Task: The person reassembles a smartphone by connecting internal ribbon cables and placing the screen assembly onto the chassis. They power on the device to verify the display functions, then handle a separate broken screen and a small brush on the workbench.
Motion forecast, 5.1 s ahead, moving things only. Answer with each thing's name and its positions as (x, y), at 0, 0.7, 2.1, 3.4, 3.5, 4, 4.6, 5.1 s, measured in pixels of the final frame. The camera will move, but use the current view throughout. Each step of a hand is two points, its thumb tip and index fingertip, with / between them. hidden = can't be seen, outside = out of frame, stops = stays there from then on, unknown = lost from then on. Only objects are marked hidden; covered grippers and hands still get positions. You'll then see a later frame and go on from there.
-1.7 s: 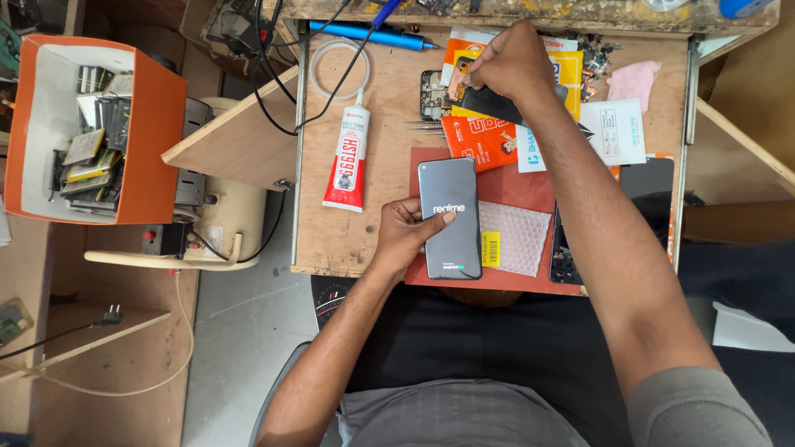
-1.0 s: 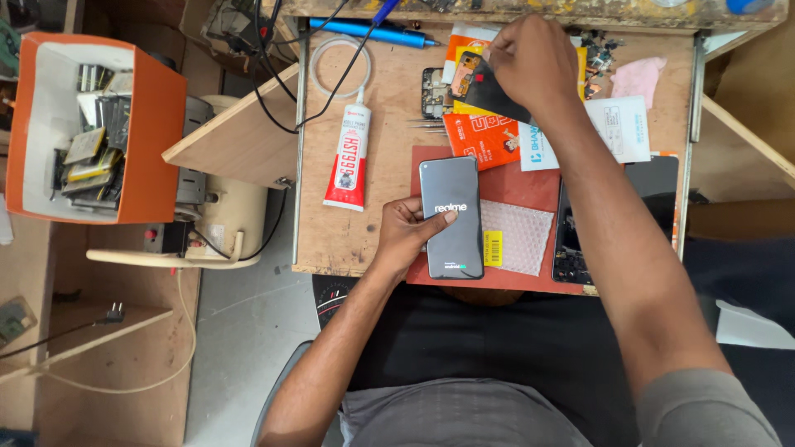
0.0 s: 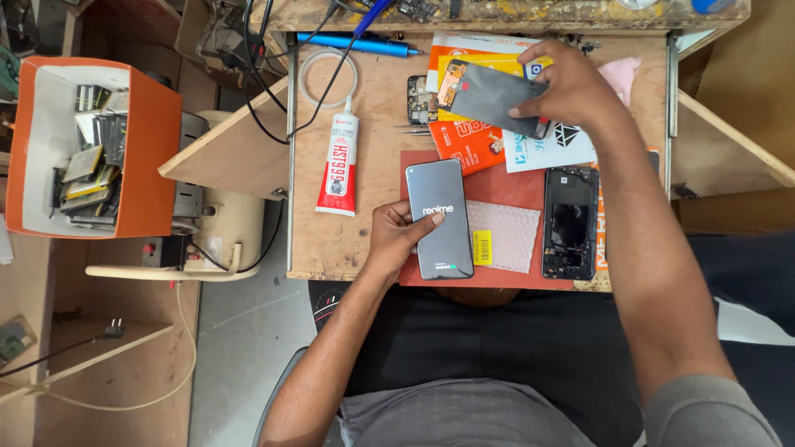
realme smartphone: (440, 219) (439, 220) (437, 222) (432, 214) stops
black display panel with red tabs and orange flex cable: (496, 98) (560, 75) (551, 123) (613, 175) (620, 180) (621, 170) (617, 168) (616, 164)
left hand: (440, 217)/(441, 212) (439, 218)/(440, 214) (438, 219)/(441, 215) (433, 208)/(435, 204) (426, 207)/(427, 202) stops
right hand: (512, 116)/(523, 57) (582, 63)/outside (562, 114)/(604, 46) (642, 172)/(713, 98) (644, 172)/(715, 94) (641, 162)/(703, 97) (632, 158)/(689, 97) (629, 154)/(689, 99)

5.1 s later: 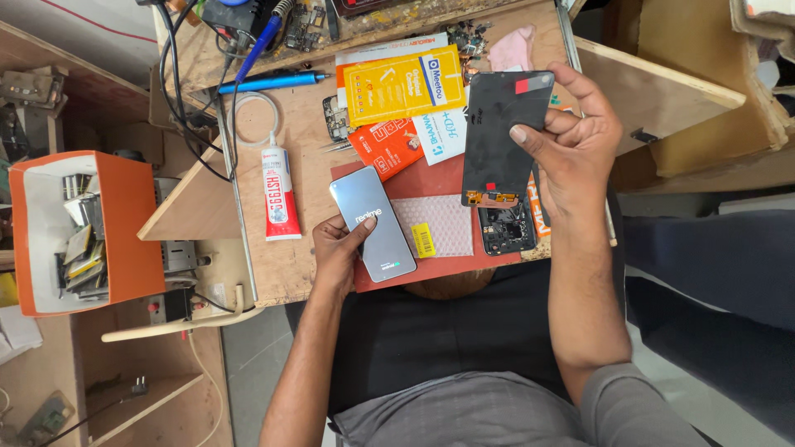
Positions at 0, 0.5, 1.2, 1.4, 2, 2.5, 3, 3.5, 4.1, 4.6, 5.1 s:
right hand: (509, 126)/(550, 59) (511, 122)/(552, 57) (507, 124)/(532, 65) (504, 126)/(526, 72) (512, 117)/(526, 93) (510, 115)/(529, 71) (514, 113)/(529, 68) (515, 115)/(533, 69) (514, 116)/(530, 72) (514, 115)/(532, 72) (519, 127)/(536, 84)

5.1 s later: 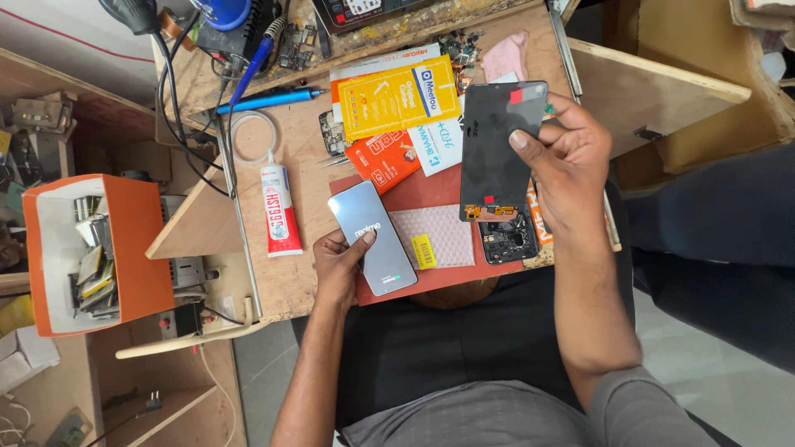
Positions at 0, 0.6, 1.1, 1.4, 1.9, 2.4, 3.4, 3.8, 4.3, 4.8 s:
black display panel with red tabs and orange flex cable: (501, 150) (504, 156) (505, 157) (503, 156) (507, 159) (512, 161) (522, 169) (521, 168) (517, 164) (475, 150)
right hand: (511, 136)/(527, 93) (514, 139)/(540, 88) (513, 136)/(541, 86) (512, 134)/(563, 78) (519, 143)/(577, 82) (524, 149)/(573, 92) (536, 157)/(582, 85) (534, 156)/(585, 83) (530, 148)/(587, 79) (479, 130)/(510, 60)

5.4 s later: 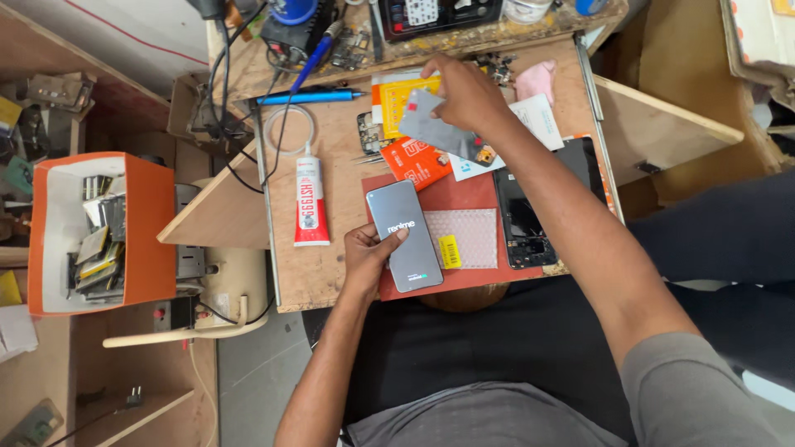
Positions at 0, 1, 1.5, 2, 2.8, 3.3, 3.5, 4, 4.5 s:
realme smartphone: (404, 236) (409, 233) (411, 232) (376, 226) (376, 231) (364, 230) (362, 231) (358, 223) (359, 222)
bubble wrap pouch with yellow label: (451, 240) (451, 240) (460, 237) (444, 239) (446, 239) (448, 234) (450, 226) (455, 197) (462, 202)
left hand: (403, 232)/(405, 229) (411, 230)/(413, 226) (410, 229)/(412, 226) (372, 224)/(376, 218) (373, 232)/(375, 223) (356, 230)/(359, 229) (356, 230)/(357, 230) (353, 225)/(357, 218) (354, 224)/(357, 216)
right hand: (429, 118)/(424, 72) (501, 302)/(497, 288) (471, 249)/(464, 218) (469, 265)/(452, 233) (466, 250)/(442, 207) (459, 234)/(441, 189) (464, 230)/(448, 180) (470, 214)/(468, 175) (474, 216)/(475, 182)

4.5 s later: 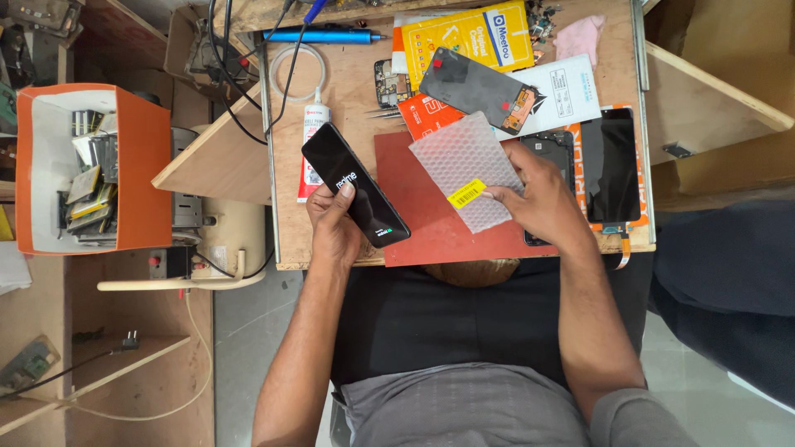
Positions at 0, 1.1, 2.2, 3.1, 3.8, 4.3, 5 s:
realme smartphone: (355, 185) (361, 188) (402, 215) (410, 220) (416, 219) (417, 218) (422, 228)
bubble wrap pouch with yellow label: (468, 173) (458, 182) (443, 199) stops
left hand: (350, 186)/(354, 178) (357, 188)/(359, 179) (410, 222)/(403, 216) (414, 219)/(409, 221) (411, 222)/(413, 217) (415, 227)/(413, 226) (419, 239)/(420, 227)
right hand: (480, 189)/(485, 152) (482, 195)/(484, 155) (432, 241)/(431, 227) (430, 238)/(426, 227) (431, 233)/(436, 231) (435, 236)/(438, 232) (443, 248)/(443, 238)

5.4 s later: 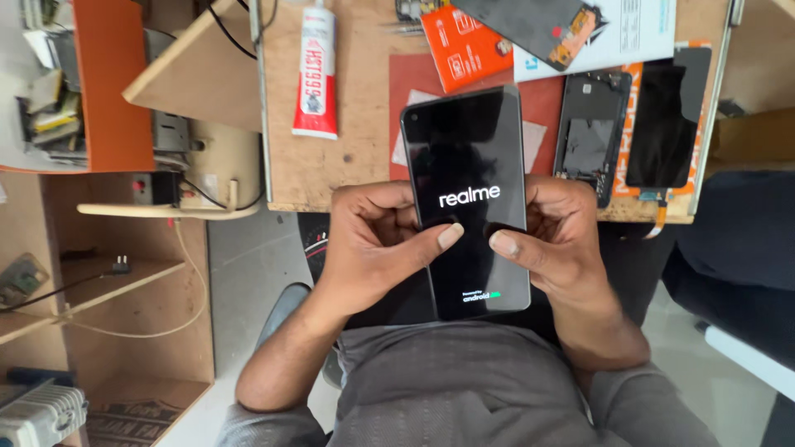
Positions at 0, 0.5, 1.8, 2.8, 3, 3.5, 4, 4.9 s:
realme smartphone: (467, 204) (466, 208) (467, 214) (464, 203) (463, 204) (465, 204) (466, 204) (488, 247)
left hand: (452, 235)/(456, 209) (451, 240)/(452, 216) (450, 246)/(453, 225) (448, 232)/(450, 218) (448, 232)/(450, 222) (450, 229)/(452, 221) (448, 228)/(453, 210) (449, 285)/(441, 277)
right hand: (502, 237)/(494, 225) (496, 246)/(495, 231) (496, 248)/(497, 236) (487, 235)/(499, 229) (486, 237)/(498, 230) (482, 231)/(494, 224) (485, 229)/(492, 221) (489, 263)/(490, 213)

